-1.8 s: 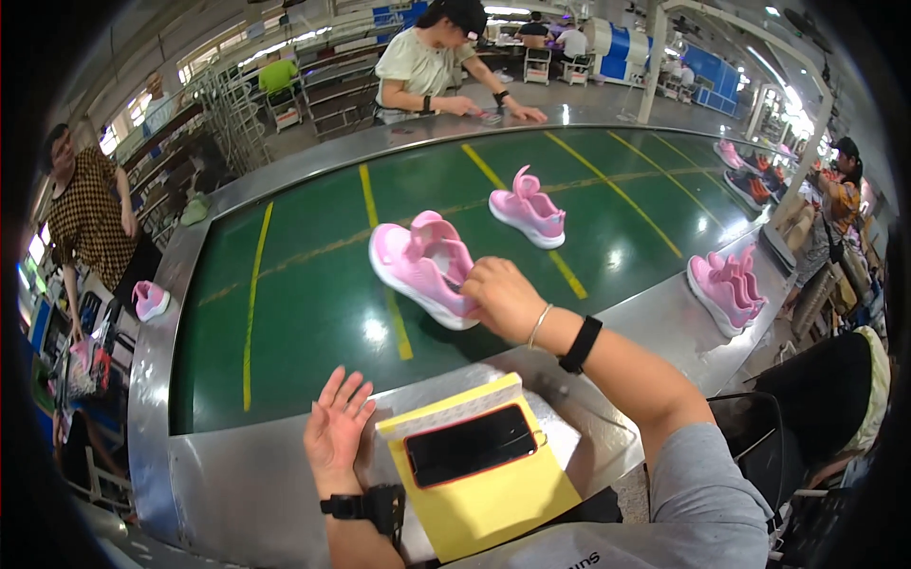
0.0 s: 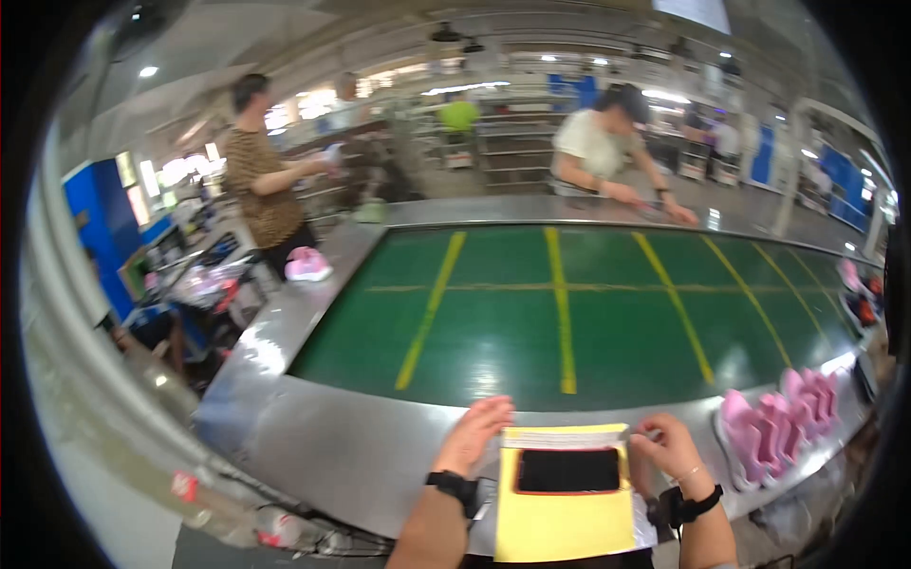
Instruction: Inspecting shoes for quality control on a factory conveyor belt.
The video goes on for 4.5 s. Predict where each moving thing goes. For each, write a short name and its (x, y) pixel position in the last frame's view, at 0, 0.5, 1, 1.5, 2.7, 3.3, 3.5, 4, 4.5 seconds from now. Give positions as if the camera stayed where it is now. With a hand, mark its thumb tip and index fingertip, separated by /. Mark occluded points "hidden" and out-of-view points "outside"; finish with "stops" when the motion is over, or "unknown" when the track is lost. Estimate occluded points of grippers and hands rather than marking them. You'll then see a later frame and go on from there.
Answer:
left hand: (499, 409)/(503, 401) (504, 412)/(508, 405) (507, 419)/(506, 411) (508, 417)/(509, 412) (511, 420)/(512, 415) (520, 428)/(518, 420) (520, 431)/(518, 420) (522, 440)/(519, 421) unknown
right hand: (636, 442)/(641, 434) (636, 419)/(637, 426) (629, 421)/(630, 427) (629, 423)/(630, 429) stops

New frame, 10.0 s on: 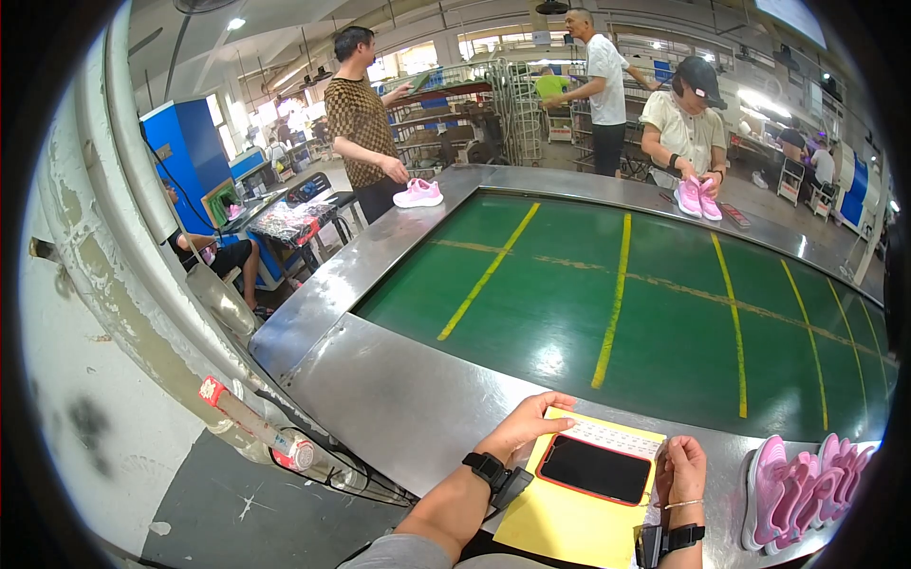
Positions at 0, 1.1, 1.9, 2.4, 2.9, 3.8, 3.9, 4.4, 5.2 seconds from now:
right hand: (674, 440)/(674, 445) (669, 440)/(669, 446) (664, 439)/(665, 446) (661, 438)/(661, 443) (660, 438)/(660, 444) (658, 440)/(659, 446) (662, 443)/(661, 449) (649, 430)/(653, 429) (562, 414)/(562, 408)

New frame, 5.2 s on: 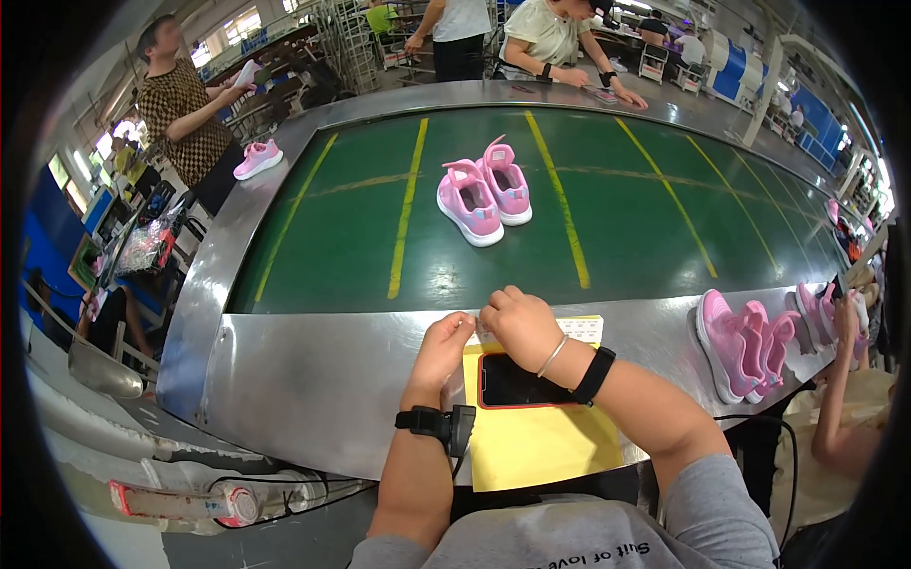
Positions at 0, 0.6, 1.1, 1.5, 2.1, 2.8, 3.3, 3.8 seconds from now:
pink child's sneaker: (470, 205) (470, 205) (470, 205) (477, 201) (474, 212) (337, 307) (397, 308) (401, 312)
left hand: (473, 317)/(478, 328) (490, 315)/(498, 324) (486, 307)/(490, 319) (484, 305)/(489, 314) (474, 300)/(481, 304) (427, 331)/(424, 303) (401, 302)/(424, 269) (406, 311)/(419, 270)
right hand: (494, 327)/(491, 321) (511, 331)/(504, 323) (502, 305)/(508, 300) (505, 238)/(506, 236) (513, 233)/(515, 232) (478, 319)/(480, 311) (467, 323)/(465, 316) (448, 312)/(442, 303)

